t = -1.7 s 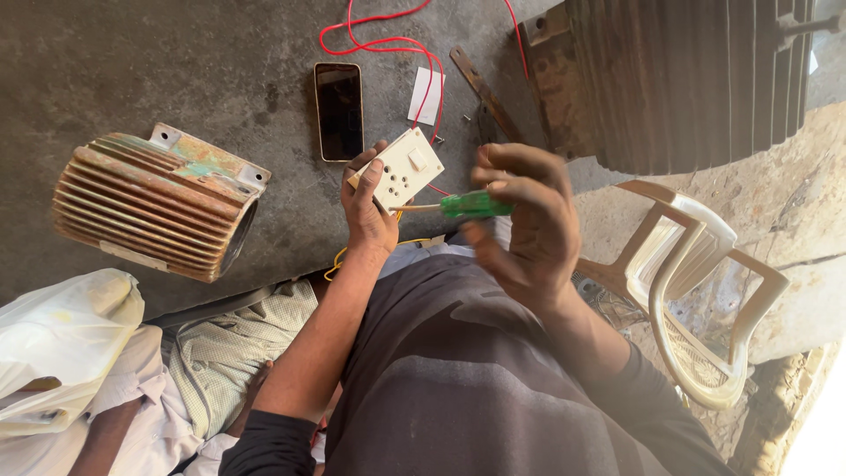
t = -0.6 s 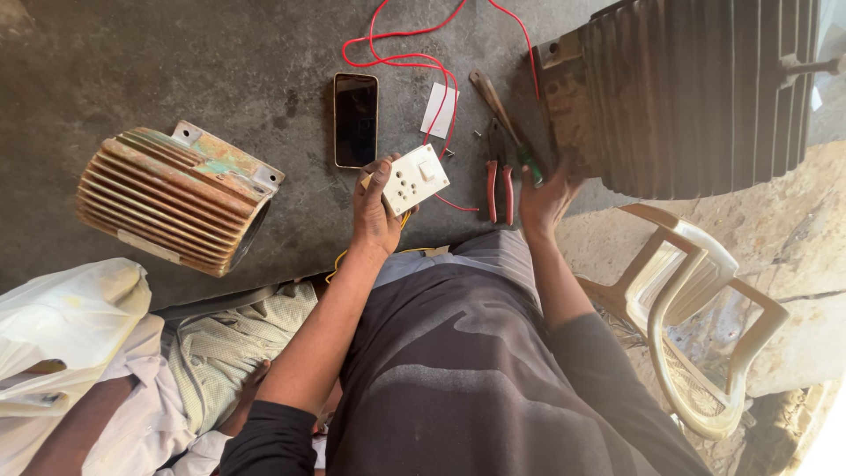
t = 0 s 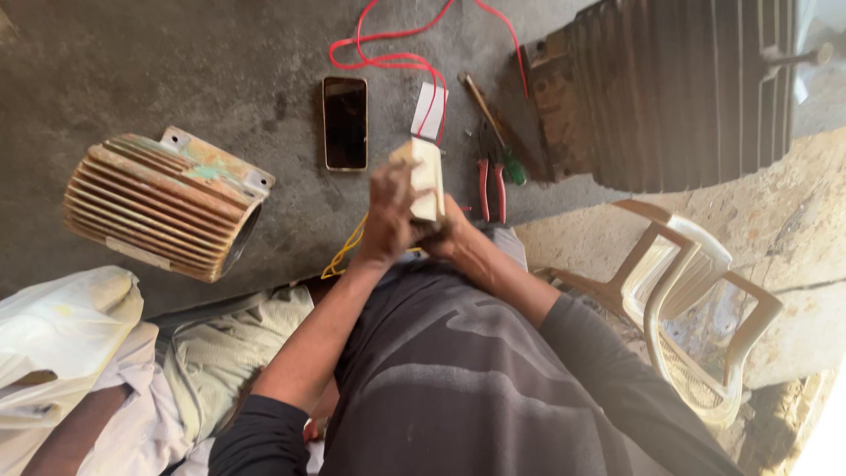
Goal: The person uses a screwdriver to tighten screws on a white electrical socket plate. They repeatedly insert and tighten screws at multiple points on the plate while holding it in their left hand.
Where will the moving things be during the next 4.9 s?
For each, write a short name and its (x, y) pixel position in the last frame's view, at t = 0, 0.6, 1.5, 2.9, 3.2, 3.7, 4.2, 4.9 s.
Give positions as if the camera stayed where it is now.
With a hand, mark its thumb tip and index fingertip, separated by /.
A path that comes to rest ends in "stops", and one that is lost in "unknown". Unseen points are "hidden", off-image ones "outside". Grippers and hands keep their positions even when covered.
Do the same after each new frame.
green-handled screwdriver: (502, 148) (502, 148) (501, 137) (463, 181) (458, 185) (439, 209) (445, 204) (434, 222)
white socket plate: (431, 181) (405, 191) (405, 187) (403, 176) stops
cream plastic socket back box: (407, 169) (374, 189) (368, 185) (367, 176) stops
yellow wire: (346, 249) (313, 268) (313, 277) stops
left hand: (446, 214)/(433, 182) (365, 159)/(388, 160) (391, 181)/(376, 168) (384, 162)/(374, 160) stops
right hand: (409, 181)/(394, 178) (397, 220)/(389, 156) (489, 135)/(506, 116) (482, 179)/(503, 153) (471, 188)/(492, 159) (449, 221)/(470, 190) (458, 213)/(478, 182) (444, 238)/(460, 211)

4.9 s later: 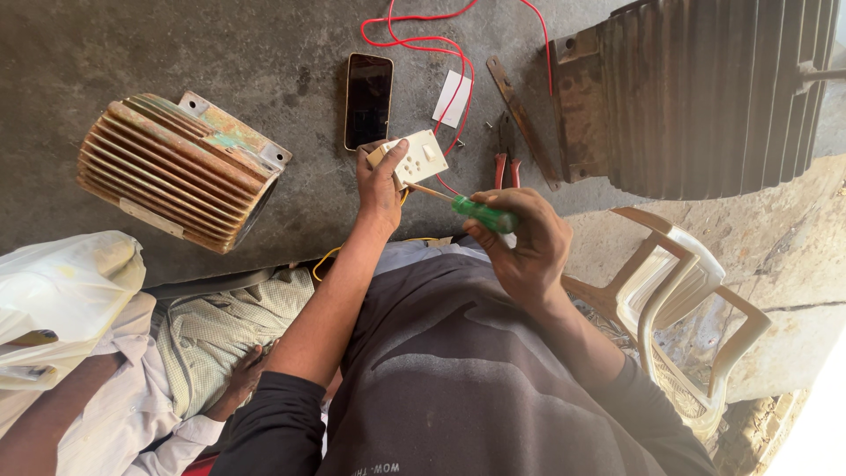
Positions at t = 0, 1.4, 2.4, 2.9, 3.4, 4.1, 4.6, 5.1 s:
green-handled screwdriver: (465, 206) (484, 169) (490, 178) (511, 165) (499, 194) (497, 187) (551, 195) (539, 222)
yellow wire: (325, 260) (326, 260) (329, 259) (332, 259) (335, 259) (334, 259) (344, 257) (350, 255)
left hand: (403, 141)/(388, 141) (404, 148)/(388, 142) (401, 150)/(382, 140) (404, 153)/(384, 142) (407, 154)/(384, 143) (401, 156)/(379, 144) (410, 183)/(377, 163) (411, 188)/(375, 171)
right hand: (469, 226)/(489, 199) (508, 175)/(531, 125) (503, 187)/(547, 132) (527, 165)/(581, 113) (499, 200)/(550, 164) (502, 189)/(546, 156) (586, 195)/(650, 154) (580, 241)/(652, 205)

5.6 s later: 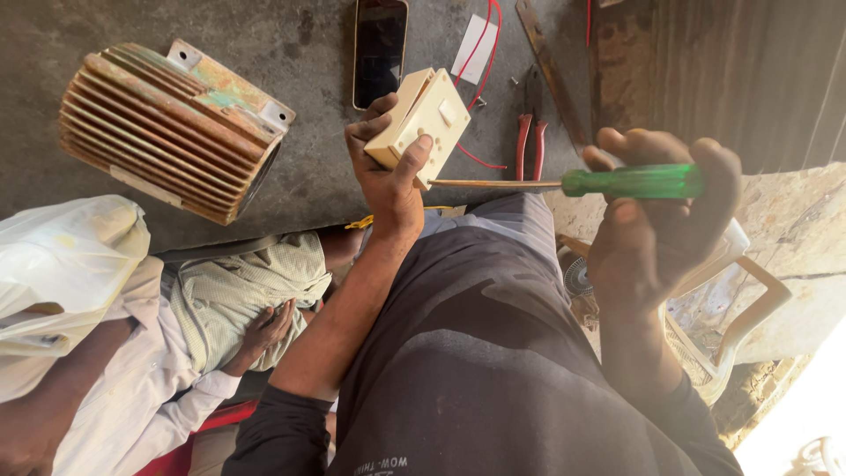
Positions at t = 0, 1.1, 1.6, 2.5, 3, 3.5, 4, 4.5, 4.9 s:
green-handled screwdriver: (579, 184) (578, 66) stops
white socket plate: (431, 130) (447, 138) (463, 153) (552, 103) outside hidden hidden hidden hidden
cream plastic socket back box: (397, 119) (408, 131) (426, 145) (412, 173) (381, 176) (283, 94) outside outside outside
yellow wire: (358, 222) (342, 216) (340, 220) (472, 157) (540, 94) (615, 75) (649, 19) (328, 178) (711, 194)
left hand: (423, 143)/(384, 122) (424, 102)/(420, 114) (441, 107)/(428, 127) (395, 205)/(409, 144) (361, 214)/(369, 151) (249, 143)/(256, 47) (189, 12)/outside outside outside
right hand: (629, 190)/(700, 147) (500, 147)/(535, 93) (451, 183)/(462, 118) (530, 142)/(545, 54) (646, 60)/outside (782, 37)/outside (812, 75)/outside (793, 87)/outside (783, 153)/outside

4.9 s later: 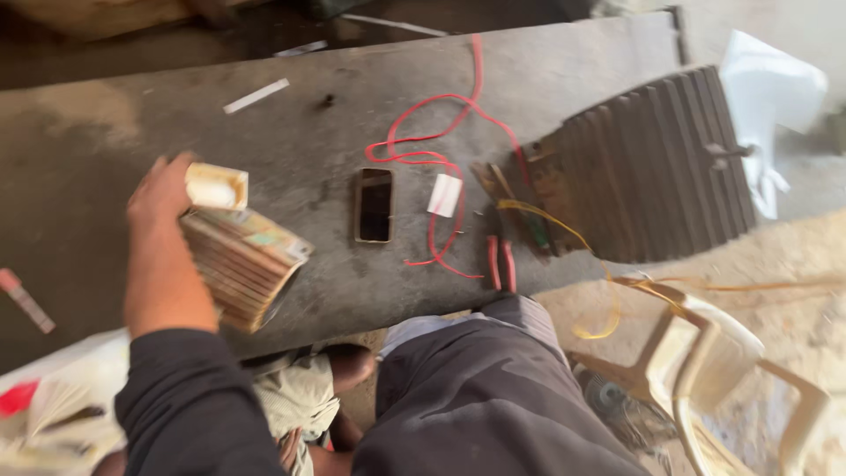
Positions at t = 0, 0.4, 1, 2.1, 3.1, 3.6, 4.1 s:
white socket plate: hidden (592, 237) (531, 231) (426, 258) hidden hidden hidden
yellow wire: (595, 271) (501, 283) (480, 326) (428, 348) hidden hidden (621, 465)
left hand: (201, 185)/(202, 147) (198, 203)/(207, 160) (498, 261)/(499, 202) (407, 244)/(422, 231) unknown
right hand: (630, 241)/(694, 140) (570, 274)/(587, 187) (539, 254)/(543, 189) (438, 294)/(437, 262) unknown

